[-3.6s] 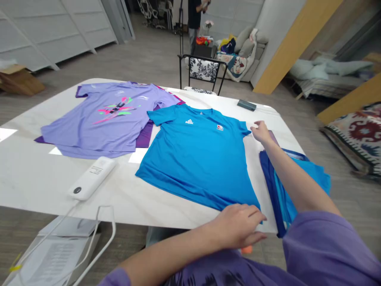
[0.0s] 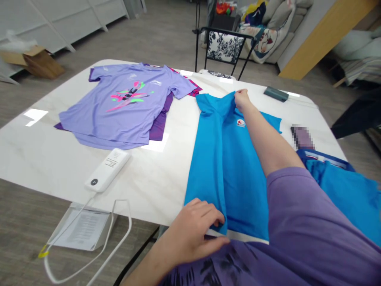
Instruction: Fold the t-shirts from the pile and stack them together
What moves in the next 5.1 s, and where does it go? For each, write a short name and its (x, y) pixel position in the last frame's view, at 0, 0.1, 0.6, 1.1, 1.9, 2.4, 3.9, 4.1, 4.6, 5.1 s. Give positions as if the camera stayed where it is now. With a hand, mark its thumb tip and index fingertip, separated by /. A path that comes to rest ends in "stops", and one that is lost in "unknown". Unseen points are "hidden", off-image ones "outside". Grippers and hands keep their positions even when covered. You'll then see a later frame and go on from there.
bright blue t-shirt: (229, 163) (231, 163) (226, 157) (221, 153) (227, 159) (228, 160) (216, 164) (217, 172) (233, 285) (218, 155)
left hand: (222, 230)/(219, 225) (228, 221)/(226, 210) (217, 206)/(218, 180) (213, 205)/(213, 180) (280, 252)/(279, 231) (278, 246)/(277, 238) (193, 236)/(205, 222) (187, 233)/(203, 230) outside (217, 122)/(211, 110)

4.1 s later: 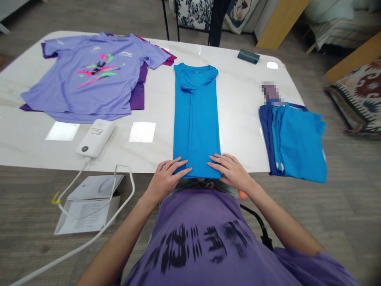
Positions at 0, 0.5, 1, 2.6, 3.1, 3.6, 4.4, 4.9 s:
bright blue t-shirt: (196, 121) (204, 160) (199, 116) (334, 136) (295, 147) (304, 131) stops
lavender t-shirt with neon print: (90, 77) (90, 77) (90, 77) (90, 77) (90, 77) (90, 77) (91, 82) (113, 77)
left hand: (180, 175)/(192, 169) (190, 211)/(206, 204) (191, 76)/(184, 66) outside (261, 114)/(254, 95) (131, 113)/(128, 109) (121, 110)/(122, 109) (140, 96)/(143, 93)
right hand: (219, 175)/(208, 164) (243, 207)/(228, 198) (214, 81)/(219, 80) outside (300, 140)/(310, 119) (247, 114)/(245, 107) (150, 62)/(153, 61) (179, 36)/(183, 37)

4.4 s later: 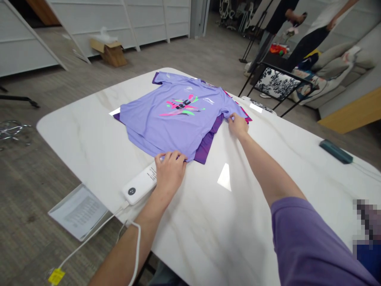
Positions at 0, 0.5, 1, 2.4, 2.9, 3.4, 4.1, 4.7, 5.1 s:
lavender t-shirt with neon print: (173, 115) (200, 130) (290, 245) (258, 237) (273, 253) outside (289, 248) (283, 231) (285, 216)
left hand: (186, 162)/(187, 159) (233, 193)/(237, 189) outside (194, 283)/outside outside outside outside/(268, 265) (252, 268)/(258, 231) (235, 227)/(226, 206)
right hand: (229, 119)/(231, 118) (274, 116)/(278, 118) unknown

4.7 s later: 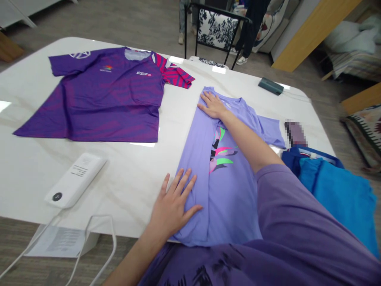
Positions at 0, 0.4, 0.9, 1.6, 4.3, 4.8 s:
lavender t-shirt with neon print: (220, 167) (216, 155) (219, 168) (224, 180) (199, 159) (202, 165)
left hand: (201, 204)/(199, 176) (176, 181)/(170, 168) (163, 209)/(164, 200) (150, 224)/(149, 216) (186, 209)/(186, 209) (170, 233)/(173, 202)
right hand: (198, 106)/(200, 96) (199, 97)/(203, 93) (253, 248)/(252, 230) (265, 261)/(263, 258) unknown

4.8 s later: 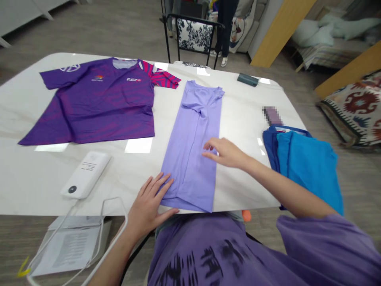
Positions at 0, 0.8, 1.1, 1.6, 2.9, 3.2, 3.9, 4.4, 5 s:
lavender t-shirt with neon print: (195, 147) (211, 211) (217, 189) (201, 153) outside outside (316, 180) (310, 167) (310, 167)
dark purple t-shirt with pink sleeve: (102, 103) (102, 103) (102, 103) (102, 103) (102, 103) (102, 103) (102, 103) (102, 103) (126, 115)
left hand: (176, 207)/(175, 180) (188, 283)/(194, 280) (183, 182)/(181, 186) (195, 129)/(191, 118) unknown
right hand: (203, 156)/(203, 150) (250, 275)/(235, 264) (262, 182)/(246, 173) (205, 129)/(207, 117) outside unknown

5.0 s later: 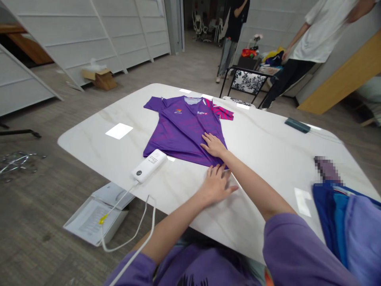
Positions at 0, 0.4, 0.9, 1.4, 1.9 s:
dark purple t-shirt with pink sleeve: (186, 131) (231, 173) (226, 184) (227, 181) (234, 171)
left hand: (238, 188)/(230, 170) (223, 168)/(221, 158) (204, 129)/(196, 125) (226, 128)/(221, 124) (226, 132)/(219, 123)
right hand: (202, 144)/(203, 136) (251, 202)/(250, 182) (264, 145)/(263, 143) (268, 143)/(272, 140) (268, 163)/(275, 154)

